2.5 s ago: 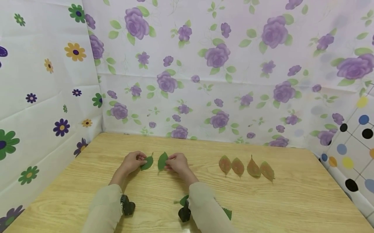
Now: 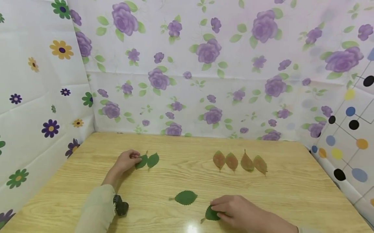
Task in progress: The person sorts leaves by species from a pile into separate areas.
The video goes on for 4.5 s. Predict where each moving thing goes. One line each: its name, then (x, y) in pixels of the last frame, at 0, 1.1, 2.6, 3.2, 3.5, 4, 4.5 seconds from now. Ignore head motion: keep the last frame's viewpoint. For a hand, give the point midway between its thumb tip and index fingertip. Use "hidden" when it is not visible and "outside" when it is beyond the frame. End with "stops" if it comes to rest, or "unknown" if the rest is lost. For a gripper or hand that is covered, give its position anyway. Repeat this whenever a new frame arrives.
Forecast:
green leaf: (186, 197) (186, 197) (186, 196) (179, 173) (170, 160) (166, 158) (165, 159)
left hand: (140, 156) (166, 159) (187, 191) (177, 166) (167, 154) (163, 155) (161, 156)

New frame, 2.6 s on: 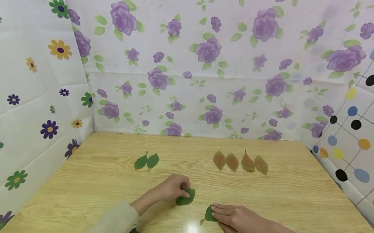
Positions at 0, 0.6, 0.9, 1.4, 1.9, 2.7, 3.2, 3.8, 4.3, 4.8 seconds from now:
green leaf: (186, 197) (179, 174) (170, 161) (166, 159) stops
green leaf: (211, 213) (211, 213) (211, 213) (211, 213) (211, 214) (219, 211) (200, 178) (183, 159) (176, 159) (176, 160)
left hand: (187, 192) (176, 167) (167, 155) (162, 155) stops
right hand: (211, 217) (211, 215) (211, 216) (211, 217) (210, 214) (213, 206) (200, 173) (185, 154) (179, 155) (180, 157)

